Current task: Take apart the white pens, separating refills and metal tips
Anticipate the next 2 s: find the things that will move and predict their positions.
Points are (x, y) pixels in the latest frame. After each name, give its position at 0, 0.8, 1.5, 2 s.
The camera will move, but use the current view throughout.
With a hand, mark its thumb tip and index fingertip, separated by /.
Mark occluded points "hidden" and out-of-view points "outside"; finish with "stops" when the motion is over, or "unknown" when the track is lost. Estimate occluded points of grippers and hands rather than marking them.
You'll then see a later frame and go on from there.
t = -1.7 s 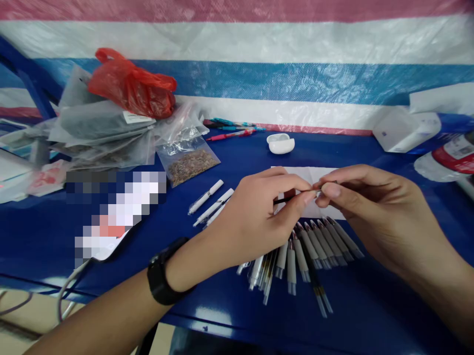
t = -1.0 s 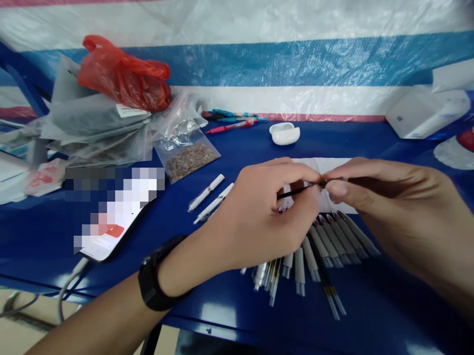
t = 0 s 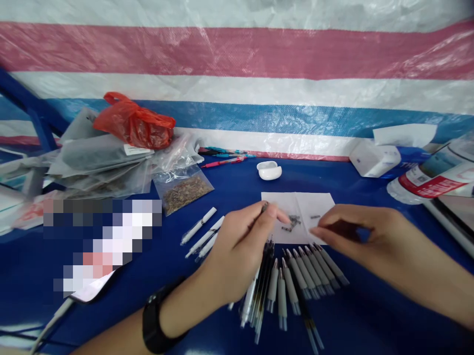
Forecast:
grey pen grip with metal tip: (333, 265) (364, 227) (330, 252) (285, 242)
black ink refill: (264, 209) (272, 226) (294, 261) hidden
small metal spring: (266, 205) (275, 225) hidden hidden
left hand: (278, 202)/(288, 229) (288, 225)/(316, 245) (331, 286)/(324, 286) (293, 259)/(300, 253)
right hand: (307, 229)/(316, 242) (352, 214)/(354, 220) (333, 261)/(338, 251) (284, 238)/(270, 240)

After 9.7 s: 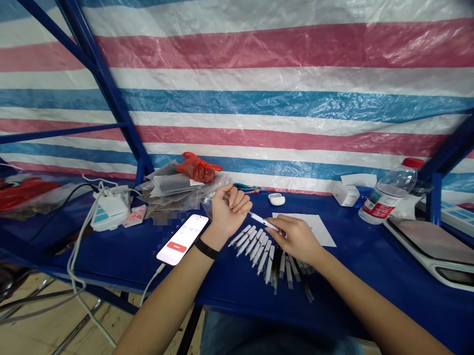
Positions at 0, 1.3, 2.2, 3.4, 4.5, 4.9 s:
white pen barrel: (264, 222) (275, 215) (284, 212) (283, 210) (282, 212) (276, 210)
grey pen grip with metal tip: (227, 196) (251, 204) (263, 201) (258, 199) stops
left hand: (236, 180)/(226, 207) (275, 200)/(259, 207) (276, 205)/(268, 204) (274, 202)/(267, 201) stops
right hand: (265, 227)/(261, 224) (279, 212)/(278, 220) (290, 201)/(285, 215) (280, 211)/(277, 216) (278, 214)/(278, 207) (279, 214)/(276, 221)

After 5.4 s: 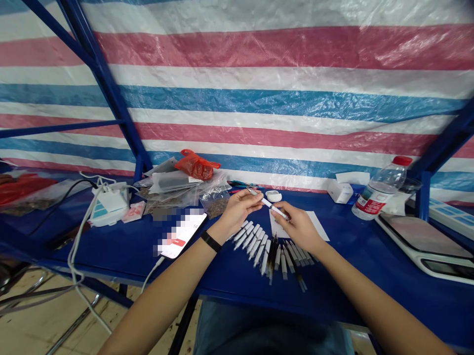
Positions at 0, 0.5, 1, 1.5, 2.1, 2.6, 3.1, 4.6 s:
white pen barrel: (274, 209) (274, 208) (274, 212) hidden hidden hidden (242, 214) (234, 212)
grey pen grip with metal tip: (254, 193) (256, 195) (258, 192) hidden hidden hidden hidden (217, 220)
grey pen grip with metal tip: (311, 251) (311, 251) (311, 251) (311, 251) (305, 230) (282, 228) (278, 229) (309, 202)
black ink refill: hidden hidden (272, 256) (272, 256) (272, 256) (272, 256) (272, 256) (275, 201)
left hand: (266, 195)/(259, 196) (267, 197)/(261, 198) (265, 192)/(264, 191) (240, 207)/(243, 202) (244, 222)/(240, 227) (240, 222)/(239, 222) (241, 218)/(240, 218) (268, 208)/(269, 207)
right hand: (268, 211)/(270, 211) (271, 208)/(271, 209) (274, 207)/(271, 222) (313, 246)/(314, 249) (302, 230)/(307, 228) (272, 230)/(281, 234) (268, 235)/(278, 241) (303, 185)/(299, 193)

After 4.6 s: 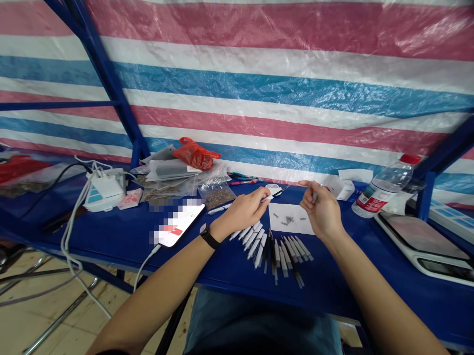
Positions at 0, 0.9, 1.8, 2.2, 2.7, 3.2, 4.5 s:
grey pen grip with metal tip: (312, 195) (280, 211) (307, 191) (303, 193) (301, 194) (300, 194) (318, 192)
black ink refill: (276, 193) (276, 193) (291, 209) (287, 206) (284, 205) (279, 194) (290, 208)
white pen barrel: hidden hidden (279, 235) (279, 232) (277, 231) (273, 220) (265, 225)
left hand: (268, 201)/(269, 200) (260, 206)/(278, 193) (294, 228)/(289, 225) (294, 222)/(287, 218) (292, 219)/(285, 215) (287, 209)/(279, 203) (292, 218)/(285, 216)
right hand: (306, 178)/(301, 187) (276, 214)/(276, 218) (295, 184)/(303, 199) (290, 186)/(299, 203) (289, 189)/(298, 206) (290, 187)/(285, 195) (324, 172)/(313, 185)

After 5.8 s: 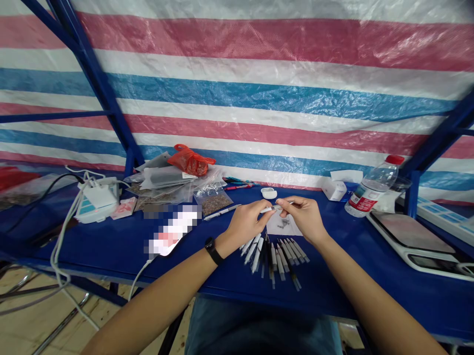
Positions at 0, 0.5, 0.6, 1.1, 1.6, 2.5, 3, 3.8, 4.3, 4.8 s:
right hand: (274, 201)/(277, 206) (279, 192)/(293, 220) (279, 192)/(290, 223) (275, 199)/(283, 206) (276, 200)/(281, 206) (274, 199)/(288, 219) (279, 195)/(287, 216) (275, 199)/(281, 205) (274, 200)/(280, 208) (271, 205)/(278, 207)

